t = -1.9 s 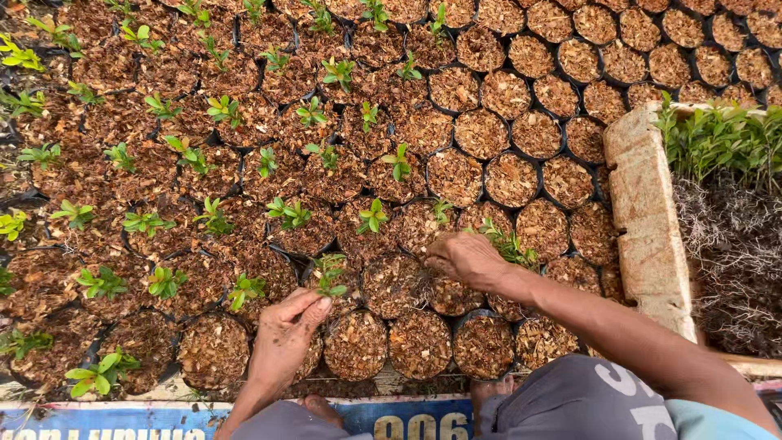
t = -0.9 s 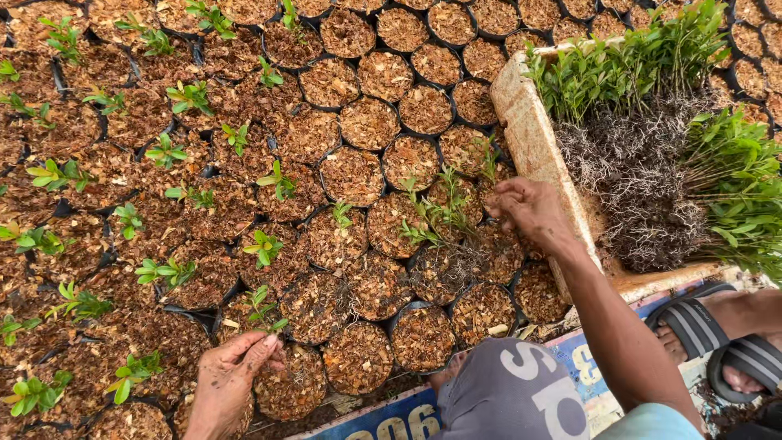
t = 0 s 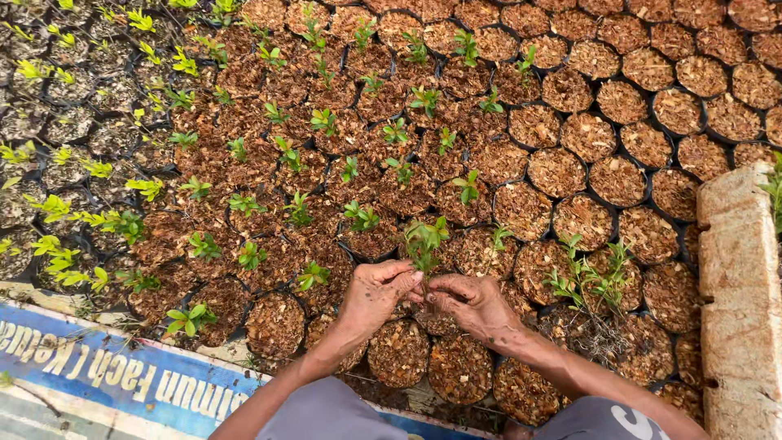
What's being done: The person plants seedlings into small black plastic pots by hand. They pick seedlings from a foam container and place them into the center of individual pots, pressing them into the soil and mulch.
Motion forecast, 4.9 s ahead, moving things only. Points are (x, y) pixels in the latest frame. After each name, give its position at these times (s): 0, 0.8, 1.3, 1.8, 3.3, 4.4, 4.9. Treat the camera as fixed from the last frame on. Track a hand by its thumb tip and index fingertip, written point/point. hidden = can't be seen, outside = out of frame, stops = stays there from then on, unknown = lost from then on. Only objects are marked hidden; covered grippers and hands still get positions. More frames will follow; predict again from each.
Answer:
small green seedling: (420, 251) (171, 400) (189, 382) (181, 382) (244, 343) (252, 317) (262, 317)
left hand: (421, 280)/(422, 272) (217, 381)/(221, 377) (221, 371)/(225, 375) (215, 373)/(210, 374) (255, 343)/(249, 332) (249, 337)/(271, 351) (277, 323)/(283, 318)
right hand: (436, 305)/(427, 291) (309, 349)/(312, 337) (293, 359)/(285, 325) (302, 347)/(278, 317) (307, 353)/(315, 326) (278, 323)/(236, 295) (300, 308)/(268, 283)

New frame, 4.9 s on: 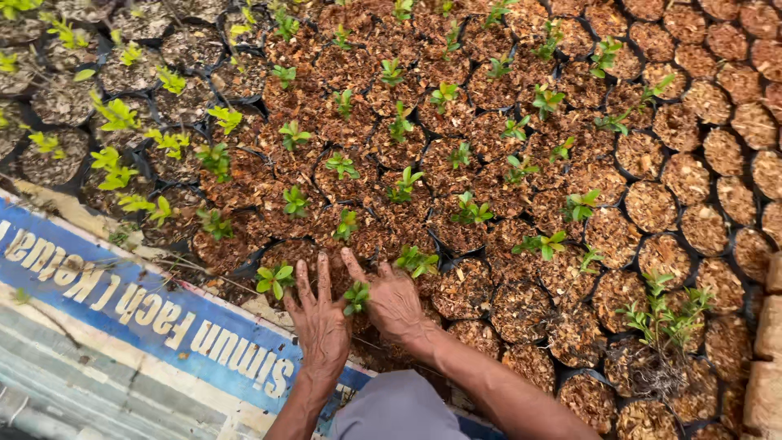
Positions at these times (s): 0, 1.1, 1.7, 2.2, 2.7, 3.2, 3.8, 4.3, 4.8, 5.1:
small green seedling: hidden (697, 308) (687, 315) (541, 329) (398, 355) (404, 339) (403, 332) (406, 335) (450, 282) (450, 276)
left hand: (354, 306)/(356, 300) (528, 310)/(529, 285) (579, 357)/(593, 337) (577, 352)/(566, 331) (442, 336)/(433, 331) (445, 325)/(449, 326) (444, 316)/(443, 315) (450, 316)/(448, 316) (455, 294)/(456, 307) (446, 296)/(451, 311)
right hand: (376, 293)/(350, 262) (686, 341)/(683, 339) (674, 361)/(672, 358) (588, 362)/(585, 355) (486, 317)/(468, 287) (478, 307)/(477, 289) (467, 324)/(467, 293) (485, 331)/(491, 303) (490, 330)/(483, 304) (510, 289)/(486, 263)

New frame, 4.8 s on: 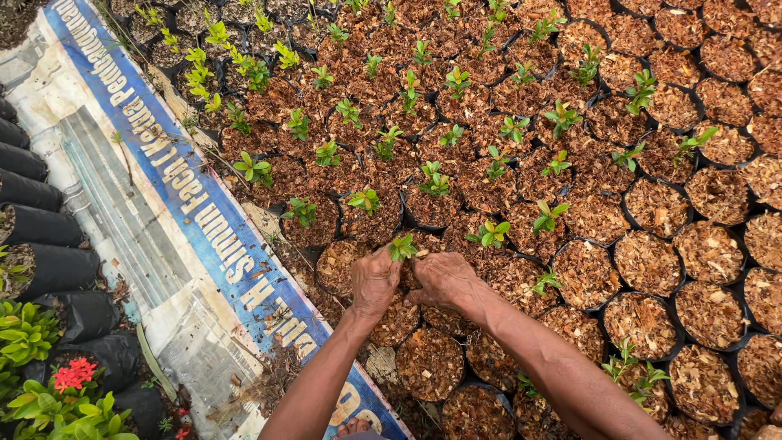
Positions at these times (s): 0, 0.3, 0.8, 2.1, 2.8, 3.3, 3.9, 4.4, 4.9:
small green seedling: hidden hidden hidden (272, 305) (258, 296) (246, 283) (286, 279) (331, 257) (339, 263)
left hand: (401, 259)/(399, 273) (401, 265)/(398, 280) (403, 266)/(404, 279) (329, 352)/(312, 321) (286, 316)/(285, 299) (291, 298)/(285, 286) (309, 286)/(307, 272) (337, 275)/(336, 276) (336, 286)/(335, 266)
right hand: (415, 302)/(424, 281) (450, 274)/(441, 243) (429, 270)/(416, 234) (353, 314)/(347, 275) (348, 305)/(366, 282) (358, 304)/(362, 280) (362, 304)/(371, 291) (356, 301)/(361, 284) (357, 264)/(353, 261)

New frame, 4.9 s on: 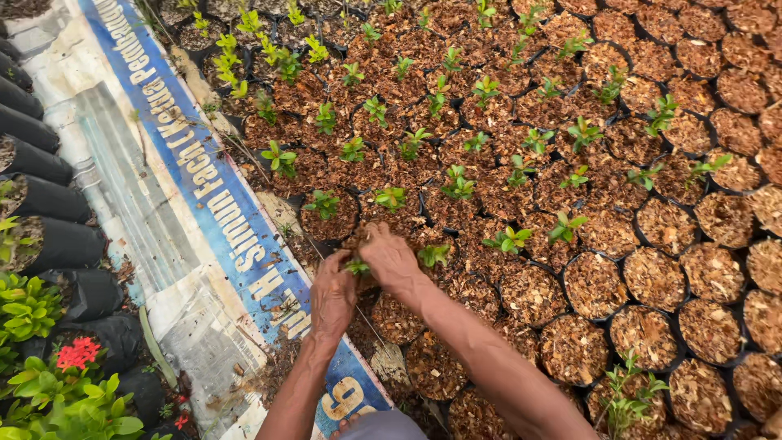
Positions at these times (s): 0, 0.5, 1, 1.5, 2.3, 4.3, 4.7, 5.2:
small green seedling: hidden hidden (587, 405) (587, 405) (665, 389) outside (709, 321) (607, 319)
small green seedling: hidden hidden (643, 388) (666, 393) (665, 386) stops
left hand: (353, 289)/(352, 269) (347, 293)/(355, 290) (520, 385)/(519, 373) outside (652, 419)/(650, 405) outside (675, 351)/(677, 351) (588, 350)/(591, 358)
right hand: (374, 268)/(370, 265) (392, 283)/(363, 237) outside/(630, 427) (661, 427)/(651, 432) outside/(721, 398) outside outside outside

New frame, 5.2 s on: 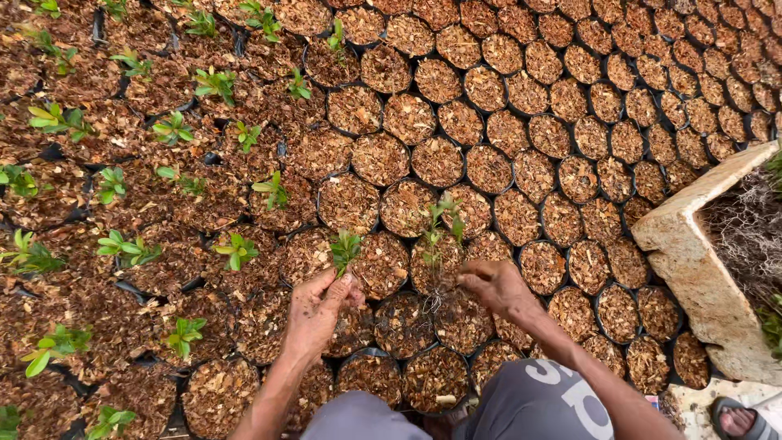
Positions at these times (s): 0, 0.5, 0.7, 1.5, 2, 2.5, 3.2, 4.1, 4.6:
small green seedling: (345, 251) (339, 215) (349, 211) (449, 236) (438, 222) (343, 80) (321, 43) (347, 31) (376, 55)
small green seedling: (433, 232) (433, 232) (415, 238) hidden hidden (382, 256) stops
thin green seedling: (453, 222) (498, 216) stops
left hand: (352, 288)/(362, 287) (344, 245)/(358, 246) (359, 243)/(368, 239) (485, 267)/(483, 268) (469, 238)/(469, 244) (364, 104)/(363, 102) (349, 52)/(348, 60) (371, 45)/(371, 51) (378, 78)/(370, 67)
right hand: (462, 286)/(456, 284) (424, 278)/(441, 282) (424, 279)/(429, 282) (512, 261)/(484, 258) (490, 240)/(464, 235) (408, 89)/(389, 65) (383, 97)/(390, 91) (377, 112)/(390, 104) (385, 97)/(387, 76)

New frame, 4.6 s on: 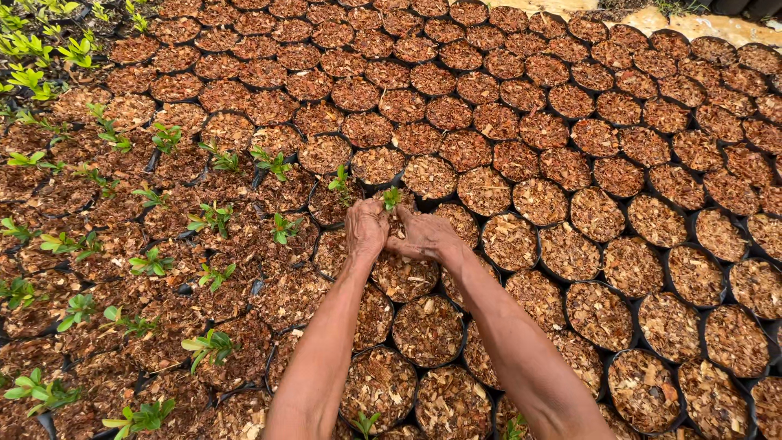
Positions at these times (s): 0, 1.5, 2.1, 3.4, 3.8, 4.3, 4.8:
small green seedling: (365, 424) (365, 424) (351, 293) (430, 218) (461, 211) (470, 204) (470, 208)
left hand: (391, 220)/(386, 209) outside (390, 324)/(388, 319) (436, 232)/(437, 238) (446, 232)/(445, 238) (461, 230)/(460, 211) (466, 302)/(464, 287)
right hand: (389, 245)/(402, 218) (471, 269)/(467, 241) (442, 258)/(451, 230) (450, 267)/(468, 261) (462, 265)/(463, 241) (478, 233)/(474, 230) (467, 250)/(472, 238)

